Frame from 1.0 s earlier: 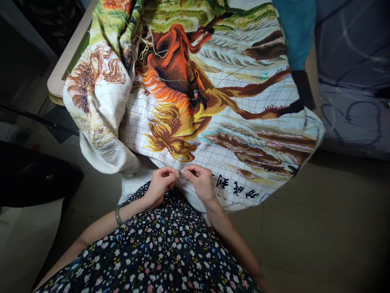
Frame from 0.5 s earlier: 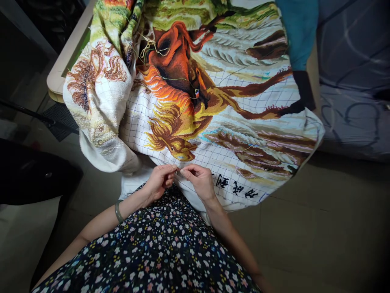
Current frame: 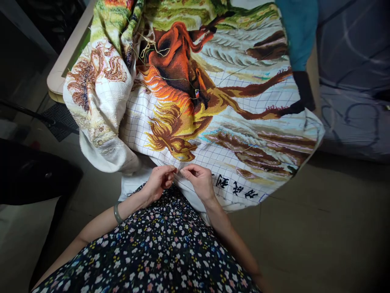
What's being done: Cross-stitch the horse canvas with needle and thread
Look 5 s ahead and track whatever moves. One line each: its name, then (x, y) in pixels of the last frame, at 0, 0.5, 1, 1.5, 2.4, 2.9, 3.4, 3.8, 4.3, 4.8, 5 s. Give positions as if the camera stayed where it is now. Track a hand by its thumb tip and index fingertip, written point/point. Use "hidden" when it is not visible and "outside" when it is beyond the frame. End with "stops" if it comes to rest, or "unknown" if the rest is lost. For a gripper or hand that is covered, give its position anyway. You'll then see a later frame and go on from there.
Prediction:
needle with thread: (179, 170) (179, 170) (179, 170) (178, 170) (176, 169) (181, 169) (201, 174) (197, 170) (195, 169) (192, 165) (193, 165)
left hand: (177, 167)/(177, 172) (180, 171)/(177, 174) (180, 172)/(177, 173) (180, 170)/(176, 173) (174, 168)/(173, 169) (178, 168)/(177, 170) (181, 286)/(173, 262) (173, 163)/(174, 162) (179, 162)/(179, 168) (168, 157)/(169, 159) (177, 161)/(172, 169)
right hand: (180, 170)/(181, 172) (181, 169)/(181, 172) (180, 169)/(181, 172) (179, 170)/(180, 172) (180, 169)/(180, 172) (184, 170)/(184, 174) (202, 164)/(202, 167) (203, 169)/(205, 173) (198, 167)/(199, 170) (195, 164)/(194, 165) (195, 163)/(195, 165)

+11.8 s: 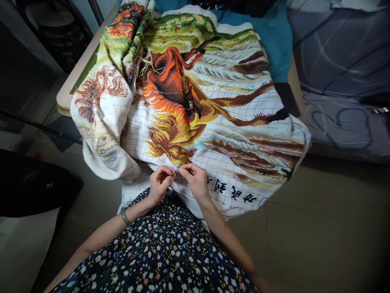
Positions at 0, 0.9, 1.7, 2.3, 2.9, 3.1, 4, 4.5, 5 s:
left hand: (173, 176)/(172, 177) (175, 165)/(171, 156) (175, 165)/(170, 154) (176, 165)/(170, 155) (176, 164)/(171, 155) (177, 164)/(171, 153) (176, 164)/(170, 154) (177, 165)/(169, 154) (176, 165)/(171, 156)

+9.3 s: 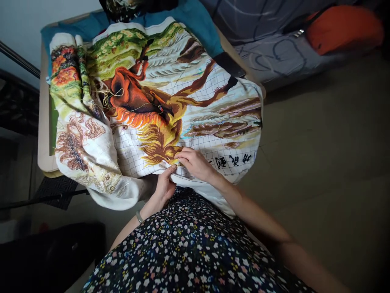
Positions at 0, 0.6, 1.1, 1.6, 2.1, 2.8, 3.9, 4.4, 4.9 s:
needle with thread: (175, 157) (173, 155) (176, 154) (181, 165) (180, 165) (192, 159) (181, 161) (183, 160) (181, 167)
right hand: (179, 157)/(173, 159) (175, 156)/(172, 158) (177, 155)/(176, 155) (182, 164)/(180, 168) (185, 163)/(178, 168) (193, 160)/(190, 159) (180, 158)/(184, 165) (182, 159)/(185, 166) (181, 167)/(181, 168)

